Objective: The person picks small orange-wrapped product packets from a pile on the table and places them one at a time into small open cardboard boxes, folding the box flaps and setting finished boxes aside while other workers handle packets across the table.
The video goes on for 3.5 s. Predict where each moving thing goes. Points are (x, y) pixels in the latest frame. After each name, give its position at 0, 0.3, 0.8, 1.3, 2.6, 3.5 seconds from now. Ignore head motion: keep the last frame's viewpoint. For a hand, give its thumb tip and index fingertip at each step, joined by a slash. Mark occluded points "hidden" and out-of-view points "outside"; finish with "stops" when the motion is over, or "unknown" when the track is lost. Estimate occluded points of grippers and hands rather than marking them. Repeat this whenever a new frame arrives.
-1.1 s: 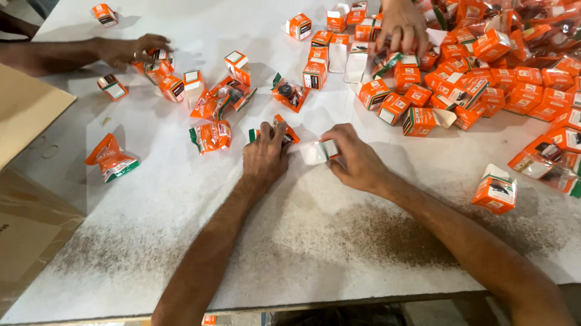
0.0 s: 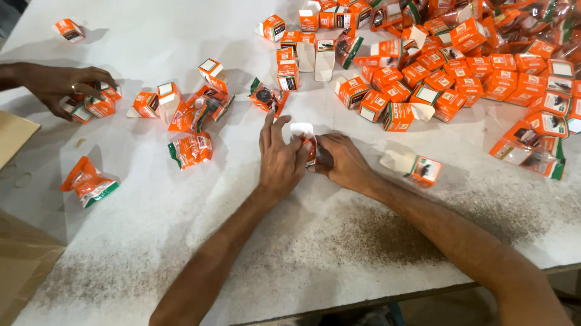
small orange cardboard box: (352, 91) (352, 91) (352, 91) (352, 91) (365, 115) (344, 130)
orange and green product packet: hidden hidden hidden (337, 103) (337, 103) (312, 118)
left hand: (306, 148)/(303, 137) (307, 144)/(303, 134) (294, 142)/(301, 141) (305, 166)/(305, 147) (324, 132)/(316, 110) (317, 129)/(314, 115)
right hand: (310, 170)/(309, 140) (310, 170)/(314, 135) (310, 169)/(310, 144) (313, 169)/(318, 146) (360, 130)/(354, 118) (341, 149)/(346, 122)

